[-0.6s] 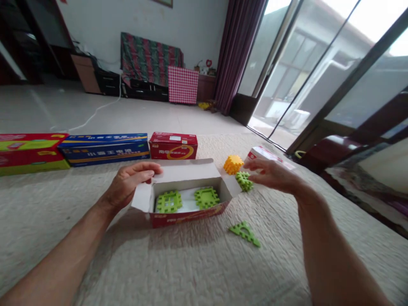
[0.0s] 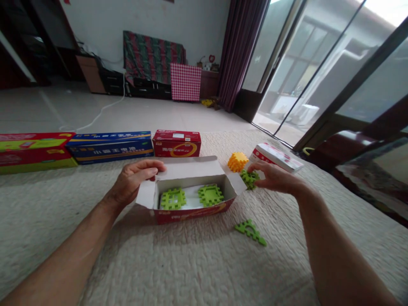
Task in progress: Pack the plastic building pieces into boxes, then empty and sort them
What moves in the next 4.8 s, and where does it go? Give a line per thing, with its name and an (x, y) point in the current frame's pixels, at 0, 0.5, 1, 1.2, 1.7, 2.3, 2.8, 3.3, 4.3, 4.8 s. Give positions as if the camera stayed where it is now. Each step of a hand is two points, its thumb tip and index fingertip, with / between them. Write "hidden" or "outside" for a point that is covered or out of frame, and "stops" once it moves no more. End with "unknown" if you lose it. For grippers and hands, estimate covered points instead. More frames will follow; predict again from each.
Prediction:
red cardboard battery box: (193, 200) (185, 206) (186, 204) (192, 199) (193, 200) (192, 200) (186, 207) (189, 202) (193, 199) (193, 199)
green square building piece: (249, 177) (183, 190) (172, 197) (172, 197) (172, 197) (172, 197) hidden hidden hidden hidden
green square building piece: hidden (248, 178) (248, 178) (248, 178) (248, 178) (252, 173) (175, 192) (172, 196) stops
green square building piece: hidden hidden hidden hidden hidden hidden (243, 180) (243, 180) (249, 179) (213, 188)
right hand: (258, 180)/(249, 174) (192, 200)/(184, 187) (182, 200)/(174, 188) (206, 176)/(201, 168) (261, 182)/(243, 170) (257, 177)/(247, 165) (179, 203)/(178, 185) (185, 190)/(182, 176) (256, 182)/(243, 173) (221, 196)/(210, 182)

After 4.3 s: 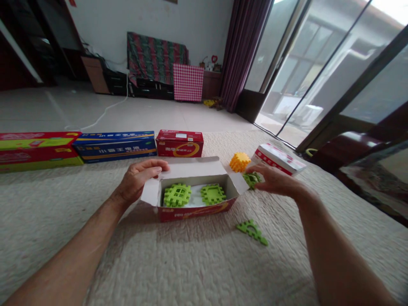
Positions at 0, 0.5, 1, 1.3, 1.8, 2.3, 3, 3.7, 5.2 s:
green square building piece: (251, 179) (215, 188) (213, 191) (212, 192) (209, 194) (214, 192) (214, 192) hidden hidden
green square building piece: hidden hidden hidden (248, 180) (248, 180) (250, 179) (254, 168) (221, 187) (219, 188)
green square building piece: hidden hidden hidden hidden hidden hidden (251, 182) hidden (249, 166)
right hand: (258, 183)/(245, 174) (223, 195)/(213, 181) (219, 195)/(210, 183) (196, 199)/(194, 204) (211, 184)/(207, 188) (256, 188)/(243, 175) (251, 172)/(251, 165) (226, 195)/(220, 180) (247, 173)/(243, 163)

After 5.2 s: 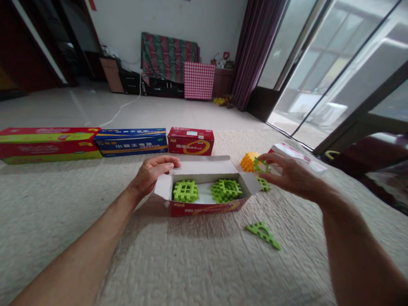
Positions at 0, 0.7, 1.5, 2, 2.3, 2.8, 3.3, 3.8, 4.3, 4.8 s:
red cardboard battery box: (208, 196) (197, 200) (206, 196) stops
green square building piece: (229, 187) (227, 188) (224, 189) (221, 191) (221, 191) (220, 191) (220, 191) (223, 190) stops
green square building piece: (262, 166) (185, 189) stops
green square building piece: (263, 184) (263, 184) (263, 184) (263, 184) (263, 184) (263, 184) (263, 184) (263, 184) (263, 182) (221, 174)
right hand: (260, 173)/(255, 162) (192, 191)/(184, 175) (229, 181)/(222, 183) (227, 185)/(219, 187) (226, 185)/(218, 188) (225, 187)/(216, 188) (226, 188)/(216, 188) (275, 181)/(264, 175) (266, 188)/(255, 178) (226, 184)/(220, 166)

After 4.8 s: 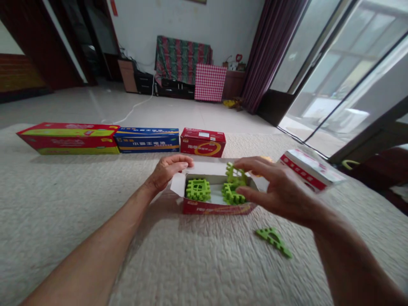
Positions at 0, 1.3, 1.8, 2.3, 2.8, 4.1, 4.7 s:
green triangular building piece: (273, 240) (273, 240) (273, 240) (273, 240) (273, 240) (280, 233) (244, 186)
green square building piece: (237, 176) (196, 187) stops
green square building piece: hidden (269, 190) (272, 191) (275, 189) (237, 188) (233, 191) (233, 191)
right hand: (240, 187)/(234, 169) (274, 201)/(267, 182) (275, 196)/(273, 186) (278, 192)/(278, 184) (250, 196)/(245, 182) (283, 242)/(273, 230) (246, 190)/(240, 180)

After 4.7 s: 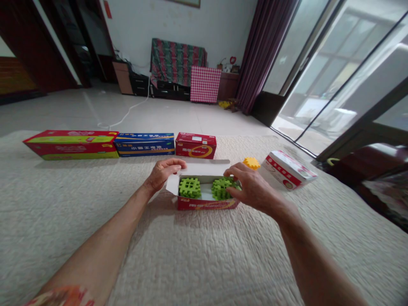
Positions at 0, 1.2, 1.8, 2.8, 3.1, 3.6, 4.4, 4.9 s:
left hand: (181, 168)/(185, 166) (182, 168)/(185, 166) (173, 161)/(174, 156) (184, 180)/(176, 159) (185, 181)/(183, 171) (181, 190)/(187, 174) (187, 188)/(190, 184) (189, 196)/(190, 194)
right hand: (231, 187)/(225, 179) (227, 185)/(223, 182) (256, 167)/(252, 162) (239, 185)/(242, 170) (241, 190)/(253, 170) (241, 187)/(242, 179) (240, 188)/(236, 187) (239, 190)/(238, 195)

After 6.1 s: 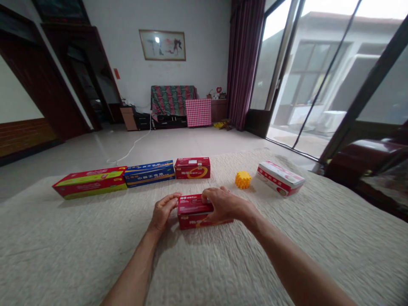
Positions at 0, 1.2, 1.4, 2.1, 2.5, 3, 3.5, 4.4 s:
red cardboard battery box: (203, 211) (222, 163) (230, 154) (233, 165) stops
white and red cardboard box: (280, 178) (280, 178) (280, 178) (280, 178) (279, 180) (290, 177) (226, 237) (213, 262)
left hand: (177, 198)/(179, 196) (215, 168)/(214, 152) (226, 158)/(223, 145) (228, 165)/(230, 161) (240, 167)/(245, 168) (250, 176)/(256, 171) (210, 222)/(212, 212) (198, 242)/(199, 222)
right hand: (206, 223)/(207, 207) (235, 174)/(237, 163) (238, 160)/(239, 154) (259, 164)/(259, 156) (267, 177)/(272, 166) (282, 180)/(284, 167) (231, 238)/(219, 214) (223, 242)/(210, 231)

